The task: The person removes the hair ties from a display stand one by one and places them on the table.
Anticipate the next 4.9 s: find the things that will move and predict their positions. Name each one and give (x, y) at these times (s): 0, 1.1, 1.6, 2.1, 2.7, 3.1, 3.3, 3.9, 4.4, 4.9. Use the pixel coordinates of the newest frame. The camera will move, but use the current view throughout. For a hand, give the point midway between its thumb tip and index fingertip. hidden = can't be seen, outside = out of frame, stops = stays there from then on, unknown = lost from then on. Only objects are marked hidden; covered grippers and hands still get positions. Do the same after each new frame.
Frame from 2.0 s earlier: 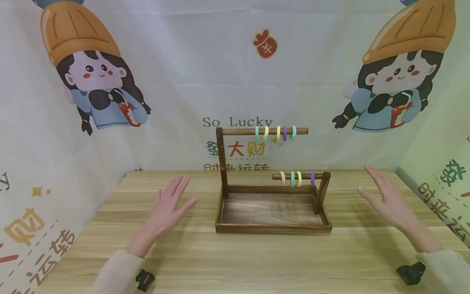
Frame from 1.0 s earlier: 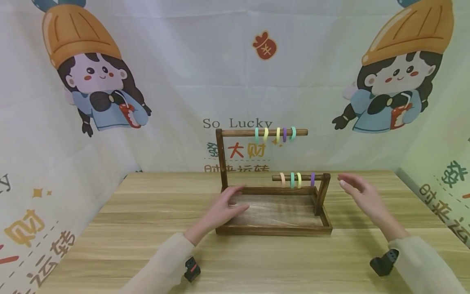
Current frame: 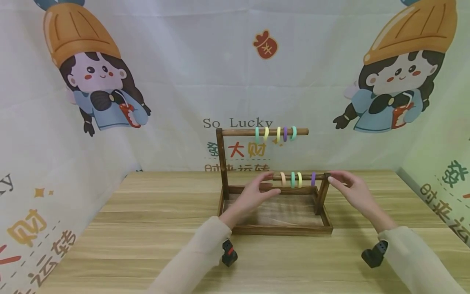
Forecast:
peach hair tie: (283, 179) (280, 177) (267, 177) (261, 187) (252, 200) (243, 209) (238, 215) (226, 227) (217, 236) (203, 240)
left hand: (269, 178) (275, 174) (263, 174) (257, 183) (252, 197) (243, 206) (238, 212) (227, 223) (220, 233) (207, 236)

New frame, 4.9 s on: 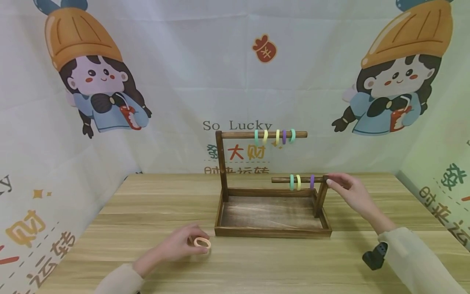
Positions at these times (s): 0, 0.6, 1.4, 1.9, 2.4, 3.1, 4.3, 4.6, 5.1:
peach hair tie: (203, 243) (186, 244) (183, 247) hidden hidden hidden (183, 247) stops
left hand: (206, 238) (191, 238) (189, 239) (210, 226) (235, 218) (250, 202) (268, 177) (274, 175) (283, 176)

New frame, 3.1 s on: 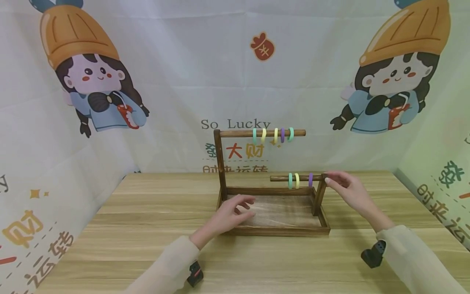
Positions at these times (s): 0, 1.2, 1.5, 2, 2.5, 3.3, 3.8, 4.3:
mint green hair tie: (290, 180) (290, 180) (290, 180) (290, 180) (290, 180) (286, 180) (277, 179) (269, 180)
left hand: (249, 201) (266, 176) (273, 174) (281, 175) (284, 177) (280, 177) (272, 176) (264, 177)

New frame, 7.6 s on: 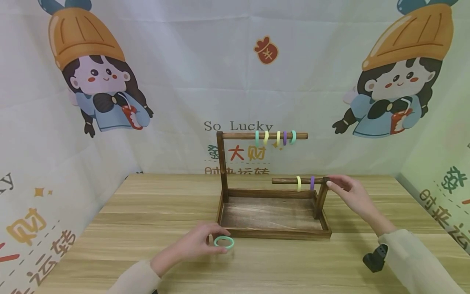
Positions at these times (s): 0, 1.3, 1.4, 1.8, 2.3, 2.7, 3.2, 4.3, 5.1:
mint green hair tie: (224, 242) (206, 249) (205, 249) stops
left hand: (224, 236) (206, 242) (206, 243) (204, 242) (219, 230) (238, 225) (254, 215) (261, 190) (270, 180)

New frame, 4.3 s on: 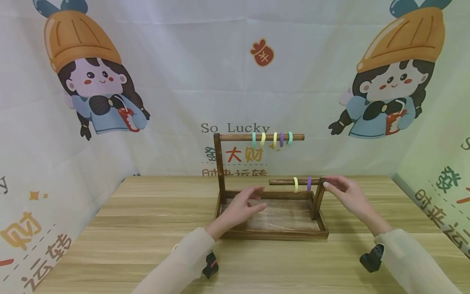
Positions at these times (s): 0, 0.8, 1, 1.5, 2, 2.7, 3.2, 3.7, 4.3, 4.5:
yellow hair tie: (296, 185) (296, 185) (296, 185) (296, 185) (296, 185) (296, 183) (295, 183) (289, 183) (282, 183) (279, 183)
left hand: (258, 192) (267, 182) (270, 180) (278, 179) (285, 179) (289, 180) (288, 181) (283, 181) (276, 182) (274, 182)

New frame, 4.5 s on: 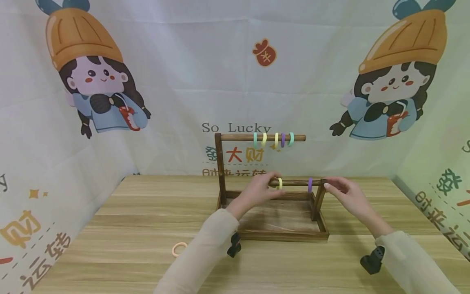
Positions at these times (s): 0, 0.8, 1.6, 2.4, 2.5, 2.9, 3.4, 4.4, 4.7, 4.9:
yellow hair tie: (280, 184) (271, 184) (262, 189) (258, 196) (258, 198) (257, 204) (255, 213) (245, 237) (240, 242) (236, 246)
left hand: (275, 182) (267, 183) (260, 186) (256, 194) (256, 195) (255, 203) (253, 209) (243, 231) (237, 235) (234, 239)

